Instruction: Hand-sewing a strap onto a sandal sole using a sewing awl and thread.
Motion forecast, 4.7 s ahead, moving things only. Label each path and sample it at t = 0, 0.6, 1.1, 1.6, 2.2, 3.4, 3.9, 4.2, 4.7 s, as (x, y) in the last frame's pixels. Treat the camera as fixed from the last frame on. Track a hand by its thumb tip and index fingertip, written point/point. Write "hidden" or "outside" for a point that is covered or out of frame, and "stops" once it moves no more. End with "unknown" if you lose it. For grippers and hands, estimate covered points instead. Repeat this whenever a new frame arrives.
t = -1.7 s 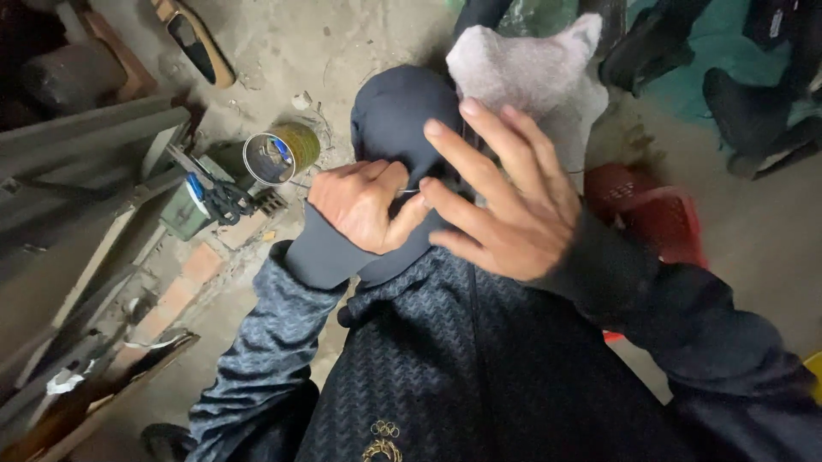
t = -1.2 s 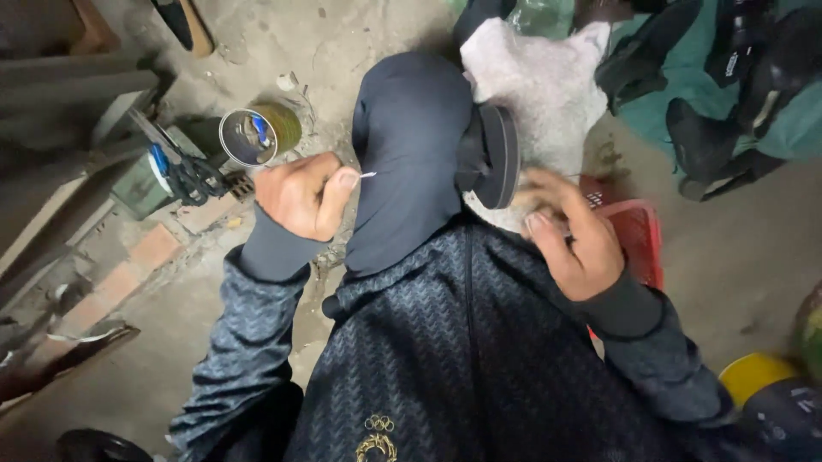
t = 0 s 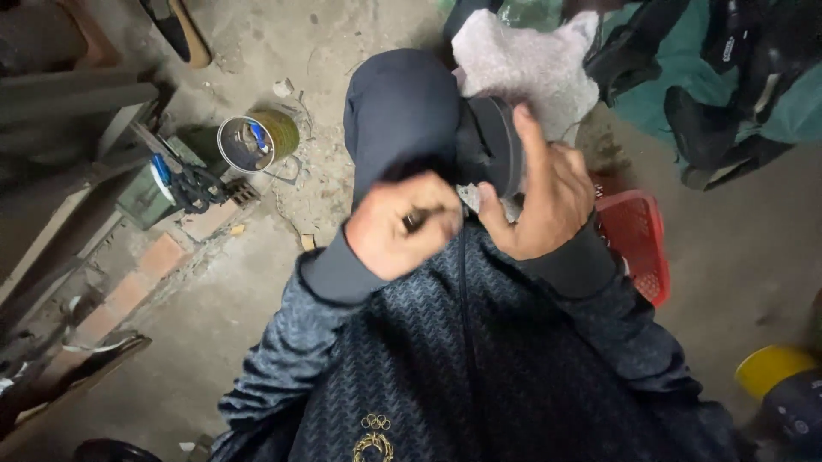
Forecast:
black flip-flop sandal: (489, 148) (534, 145) (553, 155) (547, 147) (554, 146) (500, 182) (467, 192) (478, 196) (503, 169)
wooden-handled sewing awl: (414, 221) (490, 221) (507, 207) (502, 205) (508, 206) (472, 200) (406, 184) (409, 175) (472, 213)
left hand: (453, 210)/(450, 216) (526, 204)/(510, 205) (506, 180)/(523, 178) (515, 192)/(538, 168) (527, 187)/(551, 163) (456, 154)/(497, 131) (444, 176)/(454, 173) (453, 177)/(467, 177) (456, 162)/(490, 135)
right hand: (482, 180)/(522, 117) (560, 167)/(585, 91) (578, 182)/(602, 101) (576, 179)/(650, 133) (599, 180)/(642, 163) (457, 92)/(460, 95) (479, 170)/(476, 154) (484, 160)/(484, 153) (488, 90)/(486, 91)

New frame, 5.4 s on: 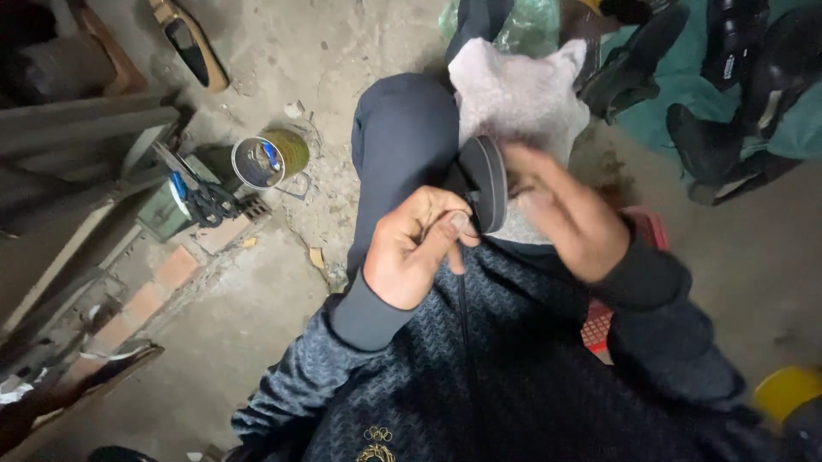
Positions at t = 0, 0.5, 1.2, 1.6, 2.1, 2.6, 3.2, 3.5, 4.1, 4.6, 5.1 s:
black flip-flop sandal: (480, 182) (483, 178) (507, 180) (510, 178) (510, 172) (522, 178) (523, 182) (517, 183) (507, 190) (529, 160) (508, 166)
wooden-handled sewing awl: (421, 236) (429, 229) (490, 272) (490, 269) (484, 254) (508, 250) (514, 252) (455, 242) (429, 223) (451, 212) (445, 242)
left hand: (455, 215)/(466, 219) (474, 210)/(484, 209) (500, 237)/(508, 227) (497, 229)/(509, 223) (496, 230)/(506, 223) (516, 225)/(528, 223) (520, 224)/(529, 222) (482, 216)/(490, 211) (476, 213)/(480, 235) (492, 199)/(484, 183) (497, 215)/(472, 176)
right hand: (522, 198)/(497, 152) (492, 220)/(503, 178) (654, 183)/(631, 178) (687, 235)/(673, 260) (533, 214)/(526, 187) (548, 217)/(538, 198) (554, 214)/(574, 222) (555, 211)/(585, 230) (526, 213)/(543, 208) (559, 178)/(557, 198) (540, 222)/(549, 204)

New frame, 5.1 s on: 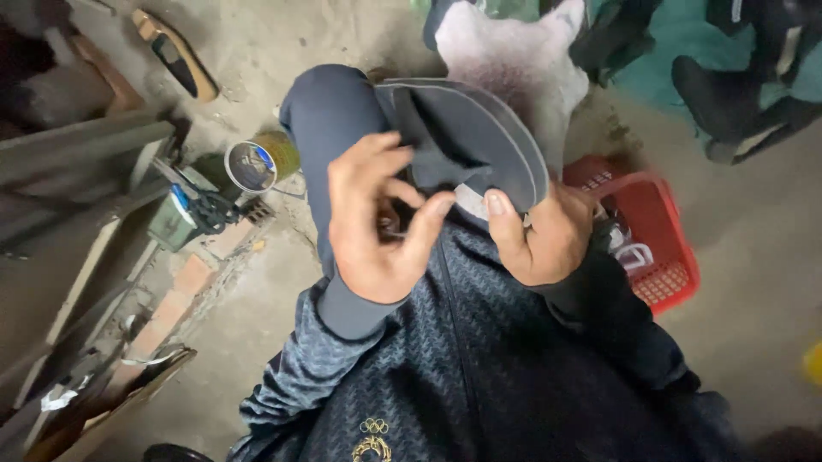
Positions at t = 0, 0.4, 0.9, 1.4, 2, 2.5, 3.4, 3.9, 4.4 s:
black flip-flop sandal: (462, 144) (415, 149) (438, 153) (486, 131) (482, 144) (478, 151) (468, 158) (475, 155) (481, 152)
wooden-handled sewing awl: (389, 228) (353, 230) (389, 231) (443, 179) (471, 238) (465, 238) (465, 243) (474, 244) (488, 239)
left hand: (442, 195)/(409, 158) (419, 211)/(413, 203) (442, 223)/(444, 211) (481, 198)/(484, 189) (489, 203)/(489, 197) (487, 198)/(477, 181) (472, 231)/(472, 236) (492, 213)/(492, 217) (501, 208)/(496, 210)
right hand: (499, 200)/(511, 179) (471, 198)/(474, 179) (500, 195)/(503, 177) (525, 172)/(520, 205) (530, 186)/(531, 223) (524, 208)/(525, 190) (577, 173)/(578, 224) (520, 198)/(509, 178) (533, 185)/(545, 189)

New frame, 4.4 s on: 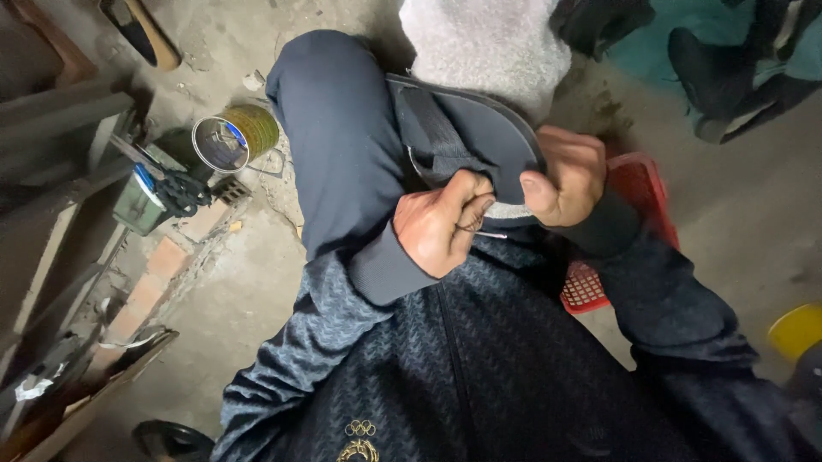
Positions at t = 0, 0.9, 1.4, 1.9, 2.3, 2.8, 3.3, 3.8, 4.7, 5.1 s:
black flip-flop sandal: (466, 136) (457, 137) (463, 140) (459, 137) (465, 130) (460, 133) (464, 136) (435, 230) (270, 213) (263, 201)
wooden-handled sewing awl: (473, 232) (417, 173) (407, 186) (409, 190) (430, 180) (485, 189) (471, 190) (353, 228) (220, 245) (281, 208)
left hand: (487, 199)/(481, 201) (444, 177)/(413, 131) (454, 194)/(437, 146) (456, 187)/(449, 162) (453, 182)/(442, 150) (438, 234)/(471, 201) (443, 215)/(458, 191) (400, 255)/(353, 191) (233, 261)/(200, 227) (286, 255)/(271, 223)
right hand: (521, 173)/(534, 176) (555, 153)/(529, 181) (503, 180)/(518, 154) (502, 174)/(518, 153) (523, 169)/(524, 176) (532, 173)/(538, 207) (512, 189)/(524, 195) (465, 194)/(455, 168) (274, 203)/(280, 191) (274, 199)/(287, 189)

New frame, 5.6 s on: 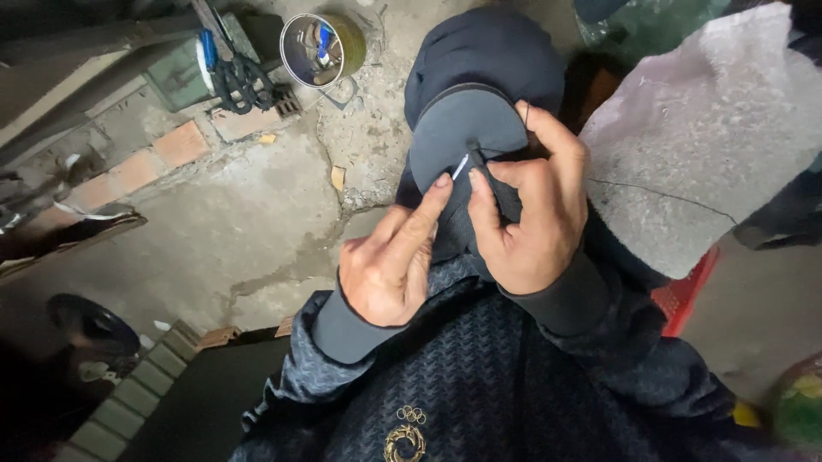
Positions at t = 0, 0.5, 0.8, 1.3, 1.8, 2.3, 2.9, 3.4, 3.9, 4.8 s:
black flip-flop sandal: (465, 160) (469, 146) (475, 138) (480, 127) (484, 122) (488, 123) (485, 123) (486, 123) (488, 116) (494, 132)
wooden-handled sewing awl: (455, 173) (454, 161) (465, 150) (470, 138) (473, 128) (478, 126) (480, 128) (474, 126) (479, 112) (483, 109)
black sewing thread: (629, 187) (639, 171) (652, 166) (663, 160) (666, 162) (674, 167) (667, 167) stops
left hand: (424, 230)/(438, 187) (408, 214)/(436, 170) (408, 207)/(450, 156) (415, 200)/(457, 140) (429, 191)/(467, 133) (446, 189)/(461, 135) (438, 186)/(465, 130) (431, 187)/(468, 124) (447, 169)/(468, 123) (411, 110)/(483, 110)
right hand: (483, 172)/(498, 172) (481, 154)/(494, 151) (481, 145)/(500, 148) (486, 133)/(503, 139) (491, 130)/(509, 136) (495, 131)/(512, 138) (496, 131)/(510, 141) (490, 129)/(508, 140) (492, 129)/(509, 142) (513, 137)/(524, 144)

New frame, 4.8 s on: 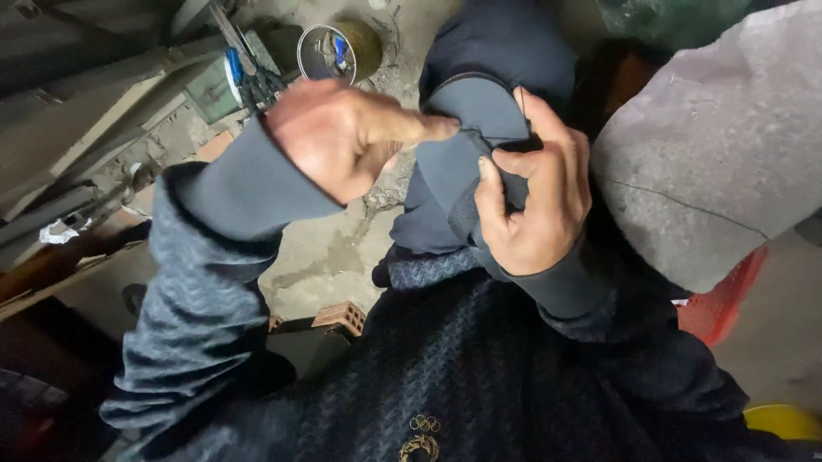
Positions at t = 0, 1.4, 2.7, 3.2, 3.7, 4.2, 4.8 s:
black flip-flop sandal: (471, 151) (457, 148) (660, 344) (565, 259) (566, 246) (598, 247) (615, 235)
wooden-handled sewing awl: (460, 128) (453, 141) (448, 412) (430, 294) (430, 269) (457, 284) (476, 270)
black sewing thread: (647, 191) (635, 184) hidden (751, 386) (675, 283) hidden hidden
left hand: (388, 134)/(460, 130) (386, 193)/(440, 147) (566, 453)/(542, 364) (507, 298)/(508, 272) (484, 260)/(495, 243) (518, 273)/(528, 247) (535, 250)/(546, 233)
right hand: (490, 156)/(503, 163) (469, 153)/(483, 159) (621, 426)/(664, 390) (582, 305)/(688, 257) (763, 354)/(680, 339) (650, 322)/(642, 206) (645, 296)/(638, 218)

